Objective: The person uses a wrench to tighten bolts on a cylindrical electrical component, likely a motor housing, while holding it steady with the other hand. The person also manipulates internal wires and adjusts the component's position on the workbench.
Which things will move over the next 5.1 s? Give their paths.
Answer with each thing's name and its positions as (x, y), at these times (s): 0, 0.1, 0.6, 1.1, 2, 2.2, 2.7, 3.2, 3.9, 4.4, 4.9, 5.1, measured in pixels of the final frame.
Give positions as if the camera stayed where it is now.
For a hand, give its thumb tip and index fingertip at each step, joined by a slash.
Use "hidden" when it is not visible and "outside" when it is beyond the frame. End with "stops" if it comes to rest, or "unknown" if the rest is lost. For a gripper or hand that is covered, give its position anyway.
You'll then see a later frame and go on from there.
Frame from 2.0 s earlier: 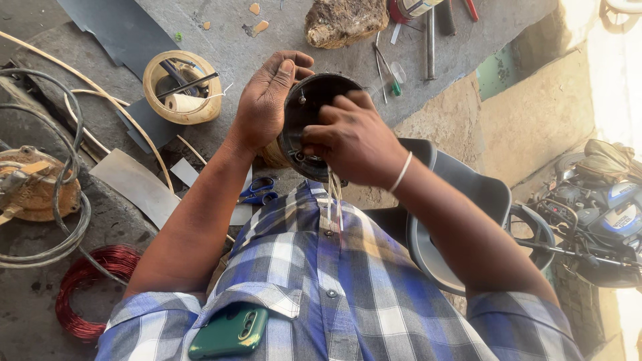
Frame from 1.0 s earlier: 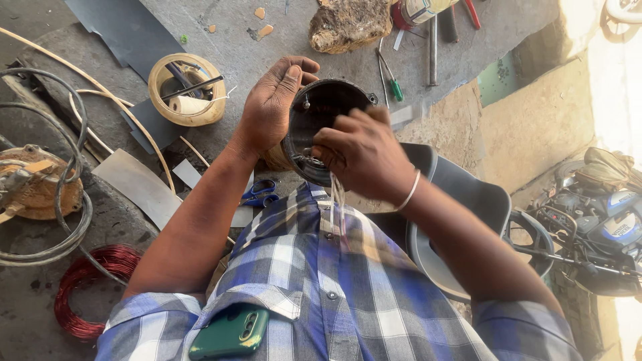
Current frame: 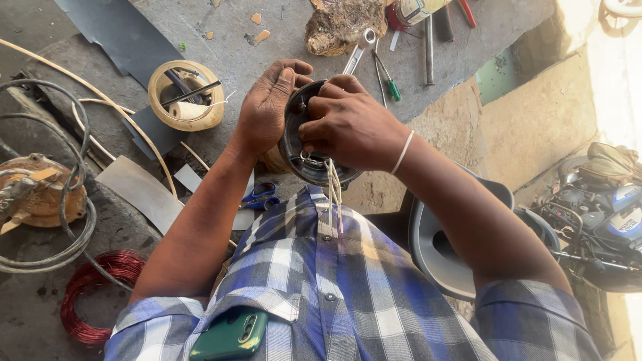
black cylindrical motor housing: (321, 131) (322, 132) (327, 130) (323, 131) (327, 131) (329, 130) (324, 132) (324, 129) (325, 130) (321, 120) (301, 105) (297, 107)
silver ring wrench: (337, 95) (336, 101) (360, 161) (333, 101) (344, 110) (362, 154) (323, 95) (332, 99) (347, 110) (333, 89) (313, 68) (312, 69)
left hand: (286, 70)/(307, 70) (286, 70)/(307, 70) (287, 71)/(308, 72) (287, 70)/(307, 70) (289, 70)/(308, 71) (292, 71)/(311, 72) (288, 70)/(308, 69) (300, 75)/(308, 70) (314, 85)/(319, 77) (284, 64)/(300, 62) (273, 118)/(242, 71) (279, 105)/(239, 54)
right hand: (305, 154)/(307, 144) (303, 158)/(302, 148) (303, 158)/(313, 155) (303, 156)/(301, 150) (304, 153)/(306, 148) (310, 161)/(314, 156) (298, 156)/(299, 153) (301, 148)/(301, 146) (313, 156)/(314, 147) (307, 141)/(301, 130) (285, 110)/(288, 112) (278, 107)/(272, 102)

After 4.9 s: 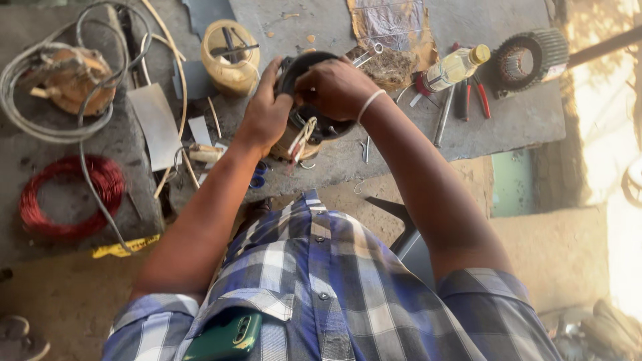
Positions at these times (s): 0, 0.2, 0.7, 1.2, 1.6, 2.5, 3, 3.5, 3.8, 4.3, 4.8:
black cylindrical motor housing: (315, 98) (311, 94) (311, 90) (311, 89) (314, 94) (303, 93) (299, 95) (310, 92) (311, 92) (306, 95) (302, 96)
silver ring wrench: (336, 74) (335, 74) (328, 81) (324, 115) (339, 98) (293, 68) (306, 81) (322, 131) (326, 109) (313, 75) (289, 70)
left hand: (288, 95)/(280, 54) (297, 84)/(283, 35) (278, 65)/(276, 16) (277, 66)/(278, 19) (304, 86)/(278, 48) (269, 100)/(253, 68) (261, 102)/(251, 67) (271, 80)/(261, 51) (270, 76)/(265, 51) (275, 93)/(261, 63) (268, 106)/(253, 74)
right hand: (301, 98)/(303, 103) (296, 92)/(293, 88) (332, 56)/(340, 51) (343, 121)/(356, 111) (364, 97)/(375, 105) (304, 44)/(313, 30) (327, 56)/(334, 44) (342, 145)/(350, 129) (353, 126)/(356, 126) (338, 55)/(348, 54) (300, 44)/(305, 31)

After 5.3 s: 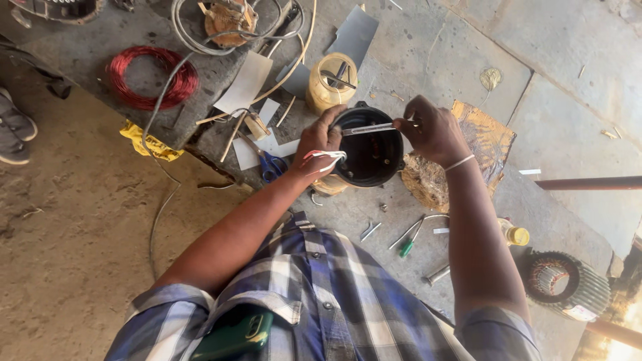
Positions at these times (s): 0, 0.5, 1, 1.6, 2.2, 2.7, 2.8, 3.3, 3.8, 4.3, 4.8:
black cylindrical motor housing: (364, 147) (373, 152) (364, 151) (346, 147) (319, 144) (332, 145) (335, 145) (343, 145) (348, 144) (358, 146) (363, 144)
silver ring wrench: (372, 128) (375, 172) (363, 166) (369, 133) (342, 127) (350, 114) (350, 112) (357, 120) (361, 131) (372, 135) (366, 161)
left hand: (342, 122)/(347, 101) (353, 122)/(359, 102) (341, 119)/(351, 106) (326, 127)/(331, 106) (297, 133)/(302, 108) (304, 134)/(311, 110) (304, 134)/(313, 110) (313, 132)/(320, 110) (319, 129)/(322, 107) (335, 110)/(340, 91) (342, 109)/(351, 97)
right hand: (395, 122)/(410, 117) (391, 190)/(405, 185) (382, 183)/(386, 193) (396, 130)/(406, 137) (370, 107)/(374, 112) (374, 101)/(381, 101) (373, 100)/(381, 99) (380, 110)/(387, 109) (388, 126)/(395, 129) (401, 121)/(406, 121) (388, 177)/(402, 173)

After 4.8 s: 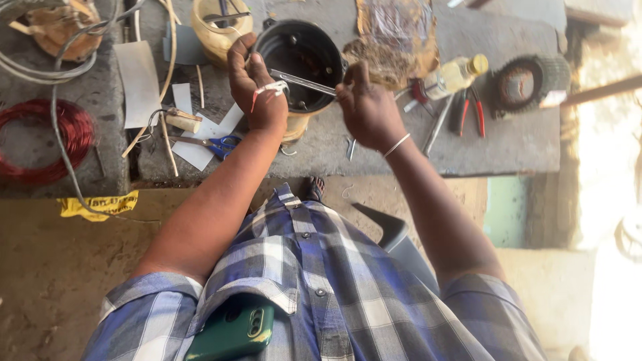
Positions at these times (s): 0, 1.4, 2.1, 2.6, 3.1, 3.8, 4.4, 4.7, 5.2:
black cylindrical motor housing: (296, 69) (287, 76) (289, 75) (290, 72) (285, 75) (282, 79) (290, 75) stops
silver ring wrench: (309, 84) (269, 49) (271, 48) (315, 42) (277, 49) (258, 49) (267, 47) (273, 48) (279, 52)
left hand: (252, 46)/(251, 27) (248, 86)/(237, 55) (243, 66)/(229, 46) (237, 55)/(233, 42) (248, 76)/(235, 60) (240, 83)/(229, 66) (244, 80)/(232, 53) (249, 80)/(228, 54) (251, 82)/(229, 57)
right hand: (338, 87)/(348, 74) (276, 23)/(296, 12) (281, 33)/(291, 4) (338, 34)/(356, 34) (291, 35)/(305, 22) (263, 29)/(272, 9) (276, 34)/(281, 3) (281, 35)/(289, 2) (292, 39)/(301, 6)

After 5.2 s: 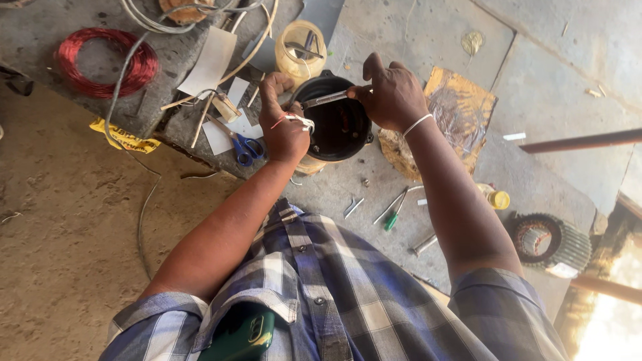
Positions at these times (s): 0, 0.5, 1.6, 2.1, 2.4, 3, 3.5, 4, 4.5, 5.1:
silver ring wrench: (332, 97) (338, 100) (340, 107) (345, 108) (344, 109) (409, 168) (408, 180) (398, 170) (393, 172) (406, 184)
left hand: (296, 107)/(288, 80) (298, 103)/(291, 71) (305, 99)/(286, 63) (306, 99)/(311, 81) (261, 131)/(267, 122) (349, 140)/(345, 134) (350, 141)/(349, 130) (349, 139)/(352, 130) (327, 160)/(315, 160) (320, 125)/(312, 99)
right hand: (348, 93)/(370, 73) (350, 97)/(381, 77) (352, 105)/(385, 90) (354, 108)/(385, 95) (356, 106)/(385, 101) (415, 174)/(418, 181) (413, 187)/(409, 194) (393, 190)/(389, 187) (394, 190)/(392, 190) (407, 206)/(404, 207)

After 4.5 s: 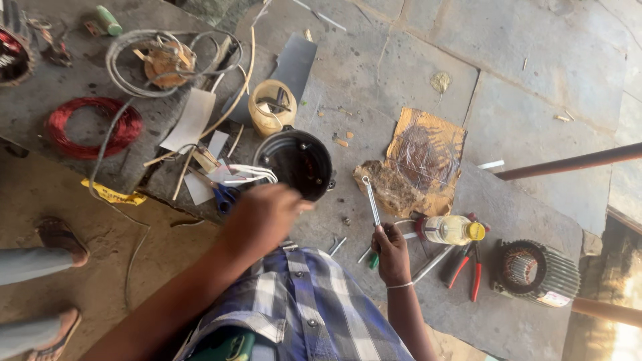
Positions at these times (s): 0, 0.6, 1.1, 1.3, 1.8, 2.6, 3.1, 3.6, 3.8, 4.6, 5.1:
silver ring wrench: (374, 209) (388, 220) (390, 209) (398, 205) (308, 197) (296, 203) (276, 195) (299, 143) (301, 140) (282, 203) (276, 176)
left hand: (301, 203)/(291, 205) (289, 172)/(280, 149) (337, 172)/(322, 128) (350, 172)/(347, 127) (275, 231)/(281, 208) (265, 217)/(268, 213) (239, 200)/(237, 191) (290, 103)/(291, 100) (295, 94)/(296, 93) (248, 217)/(244, 216) (240, 172)/(236, 166)
right hand: (377, 227)/(374, 226) (391, 241)/(388, 242) (397, 232)/(394, 232) (394, 236)/(394, 229) (297, 229)/(296, 217) (328, 184)/(326, 178) (328, 185)/(325, 183) (315, 190)/(324, 178) (317, 179)/(324, 175) (320, 185)/(318, 181) (322, 178)/(319, 180)

